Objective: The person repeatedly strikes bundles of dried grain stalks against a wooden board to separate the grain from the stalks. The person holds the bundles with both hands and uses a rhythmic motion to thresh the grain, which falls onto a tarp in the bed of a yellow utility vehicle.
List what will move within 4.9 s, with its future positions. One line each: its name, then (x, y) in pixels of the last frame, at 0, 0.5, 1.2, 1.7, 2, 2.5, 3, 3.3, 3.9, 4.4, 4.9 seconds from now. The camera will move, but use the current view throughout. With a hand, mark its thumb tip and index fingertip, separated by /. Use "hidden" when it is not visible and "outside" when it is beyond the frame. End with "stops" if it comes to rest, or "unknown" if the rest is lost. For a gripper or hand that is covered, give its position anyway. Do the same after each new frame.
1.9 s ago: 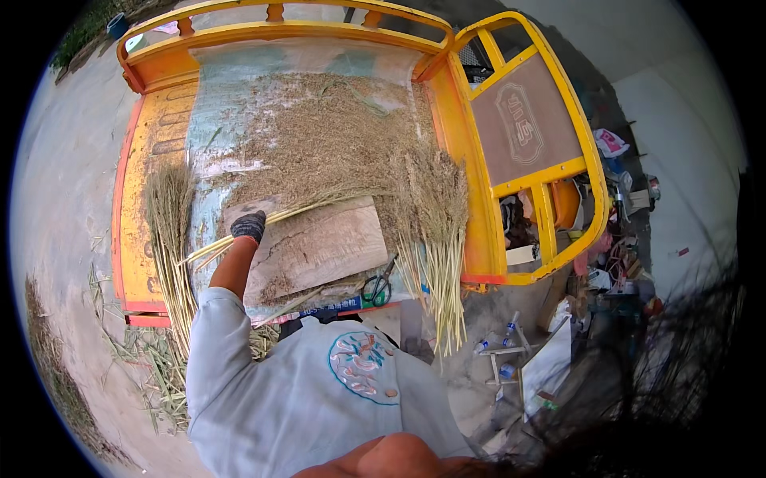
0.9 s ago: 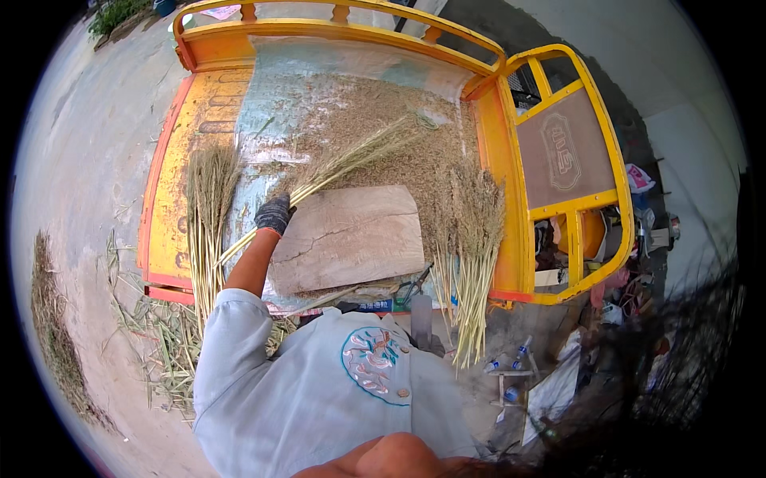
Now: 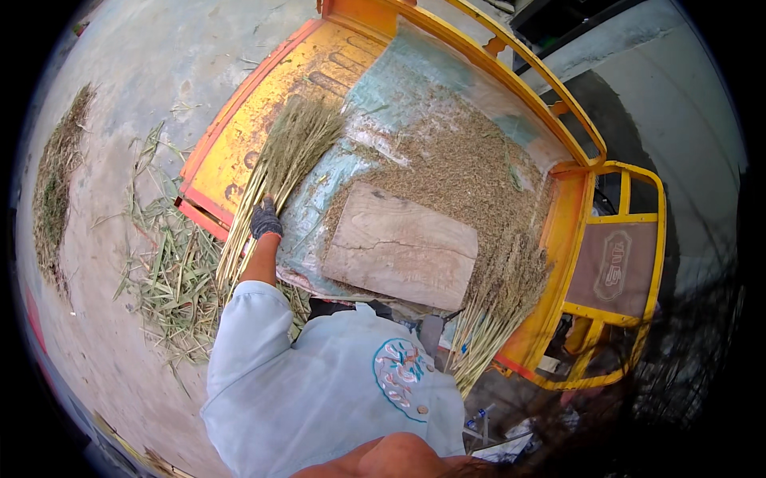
metal scraping blade with bent handle: (431, 335) (425, 345) (428, 326) (444, 271) stops
bundle of stalks with brown seed heads: hidden hidden hidden hidden hidden hidden hidden (464, 285) (490, 299) stops
left hand: (273, 199)/(260, 204) (271, 195)/(255, 190) (294, 227)/(283, 207) (324, 304)/(317, 296) (294, 324)/(285, 317) (276, 331)/(268, 325) (254, 330)/(247, 325) (248, 327)/(243, 322) (345, 306)/(343, 304) (494, 313)/(487, 311) (490, 309)/(487, 311)
right hand: (427, 356)/(424, 362) (421, 362)/(420, 368) (421, 336)/(422, 341) (446, 285)/(452, 283) (454, 322)/(474, 322) (447, 310)/(455, 307) (462, 308)/(469, 307) (450, 304)/(449, 310) (482, 311)/(479, 317) (459, 307)/(458, 311) (471, 319)/(468, 316)

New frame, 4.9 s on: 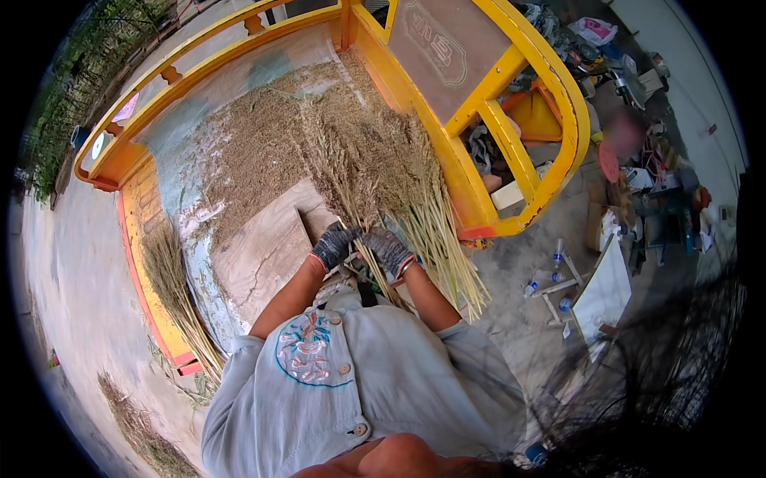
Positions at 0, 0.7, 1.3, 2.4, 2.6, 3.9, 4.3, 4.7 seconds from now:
metal scraping blade with bent handle: (306, 232) (306, 232) (306, 232) (306, 232) (306, 232) (306, 232) (302, 232) (325, 208)
bundle of stalks with brown seed heads: (347, 215) (329, 219) (282, 208) (332, 166) (305, 162) (265, 257) (279, 268) (283, 274)
left hand: (360, 228)/(363, 230) (349, 238)/(353, 227) (299, 209)/(303, 224) (357, 185)/(360, 188) (330, 182)/(327, 175) (288, 300)/(274, 290) (295, 298)/(288, 301) (299, 300)/(295, 306)
right hand: (356, 254)/(358, 250) (346, 230)/(349, 223) (419, 224)/(438, 216) (364, 209)/(369, 219) (333, 198)/(343, 198) (263, 262)/(276, 260) (298, 259)/(309, 240) (332, 234)/(345, 215)

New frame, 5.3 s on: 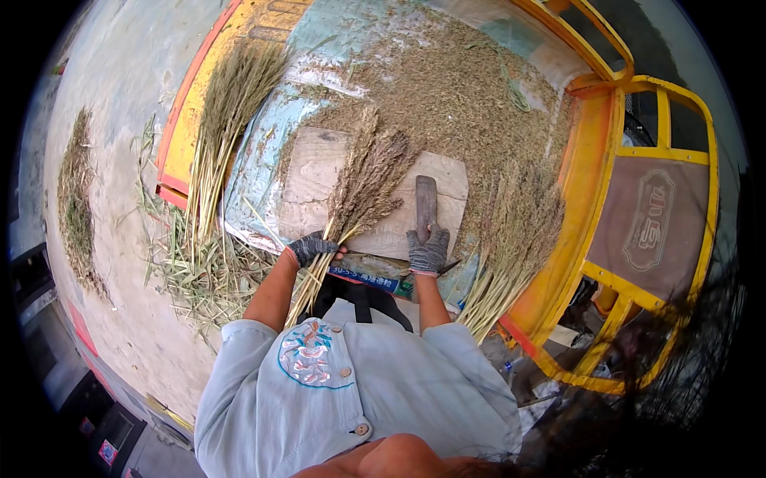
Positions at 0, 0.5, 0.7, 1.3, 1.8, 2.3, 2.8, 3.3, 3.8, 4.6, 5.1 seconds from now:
metal scraping blade with bent handle: (426, 209) (377, 217) (360, 229) (336, 222) (334, 212) (435, 170) (434, 178) (413, 183) (346, 223) (412, 171) (400, 177)
left hand: (336, 246)/(342, 243) (345, 242)/(340, 245) (343, 242)/(335, 239) (339, 241)/(327, 241) (315, 238)/(314, 239) (311, 232)/(310, 233) (310, 237)/(307, 235) (304, 237)/(301, 238) (306, 239)/(301, 237) (333, 249)/(320, 260) (337, 248)/(328, 257)
right hand: (413, 235)/(436, 226) (385, 240)/(393, 234) (368, 235)/(370, 227) (362, 229)/(368, 224) (361, 228)/(370, 226) (430, 196)/(440, 197) (444, 196)/(450, 197) (414, 208)/(418, 205) (366, 232)/(372, 225) (414, 188)/(421, 185) (408, 202)/(415, 194)

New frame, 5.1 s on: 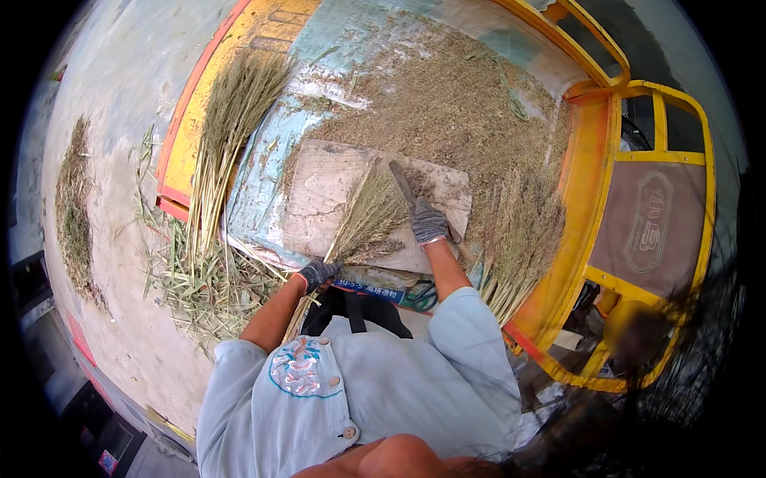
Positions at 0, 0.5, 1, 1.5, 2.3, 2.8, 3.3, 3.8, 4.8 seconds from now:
metal scraping blade with bent handle: (405, 189) (396, 208) (387, 189) (357, 217) (465, 173) (426, 190) (397, 204) (384, 216) (352, 226)
bundle of stalks with brown seed heads: (348, 233) (343, 219) (341, 219) (344, 224) (348, 223) (347, 222) (345, 217) (355, 227) (354, 223)
left hand: (342, 261)/(333, 270) (319, 241)/(317, 241) (317, 240)/(314, 240) (318, 241)/(317, 240) (319, 236)/(316, 236) (316, 238)/(314, 239) (319, 232)/(318, 228) (348, 260)/(347, 258) (325, 235)/(324, 235)
right hand: (413, 213)/(419, 205) (404, 229)/(414, 229) (393, 215)/(401, 211) (372, 239)/(375, 233) (454, 190)/(457, 187) (430, 208)/(437, 205) (407, 230)/(418, 229) (388, 237)/(398, 237) (377, 240)/(382, 234)

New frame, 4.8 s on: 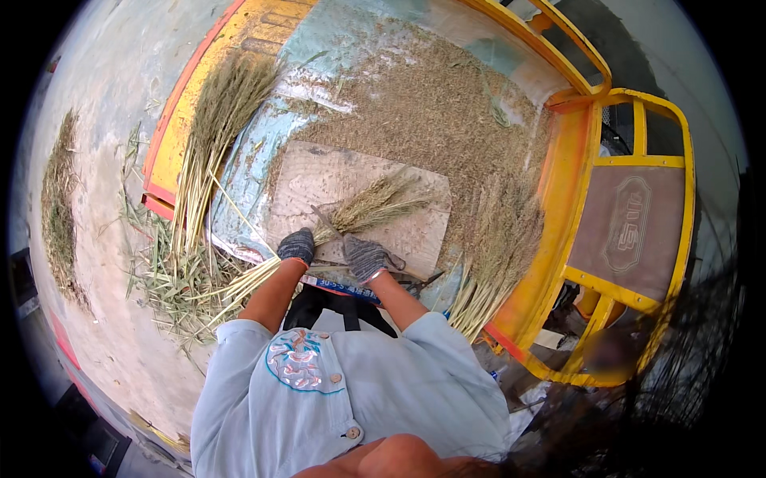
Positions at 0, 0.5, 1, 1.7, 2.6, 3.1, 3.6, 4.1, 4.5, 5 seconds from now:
metal scraping blade with bent handle: (333, 227) (318, 228) (318, 227) (382, 211) (352, 219) (314, 234) (397, 193) (454, 190) (350, 213) (404, 199)
right hand: (358, 241)/(362, 235) (340, 244)/(349, 242) (343, 244)/(353, 241) (388, 234)/(397, 234) (363, 241)/(365, 234) (330, 251)/(339, 249) (398, 220)/(405, 219) (448, 208)/(456, 207) (361, 238)/(369, 237) (412, 217)/(417, 214)

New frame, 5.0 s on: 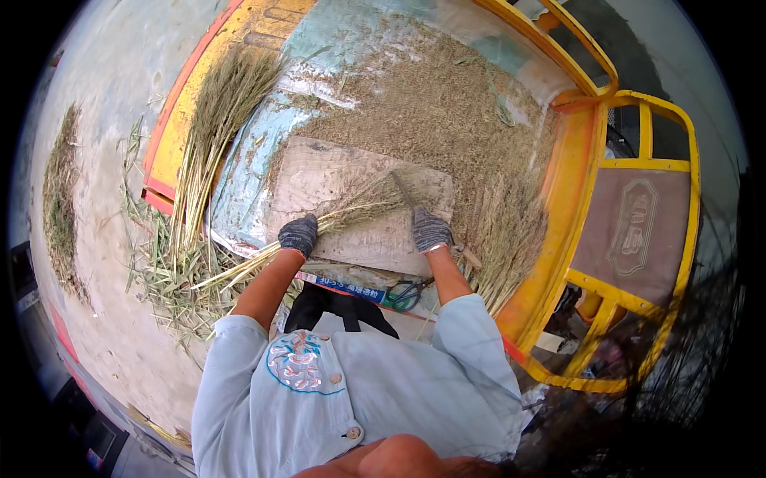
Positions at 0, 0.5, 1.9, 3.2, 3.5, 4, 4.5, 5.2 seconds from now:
metal scraping blade with bent handle: (406, 196) (401, 192) (380, 223) (333, 223) (381, 194) (388, 216) (386, 223) (402, 195)
bundle of stalks with brown seed heads: (334, 219) (331, 218) (325, 223) (328, 219) (328, 216) (323, 220) (321, 228) (331, 215)
left hand: (309, 223)/(308, 223) (308, 228)/(307, 227) (313, 248)/(304, 228) (310, 234)/(307, 228) (317, 236)/(311, 241) (306, 222)/(303, 231) (302, 221)/(314, 236) (323, 243)/(317, 251)
right hand: (413, 215)/(418, 212) (403, 214)/(410, 211) (380, 243)/(390, 245) (356, 237)/(366, 235) (388, 223)/(397, 222) (386, 236)/(395, 232) (382, 239)/(391, 240) (409, 217)/(417, 217)

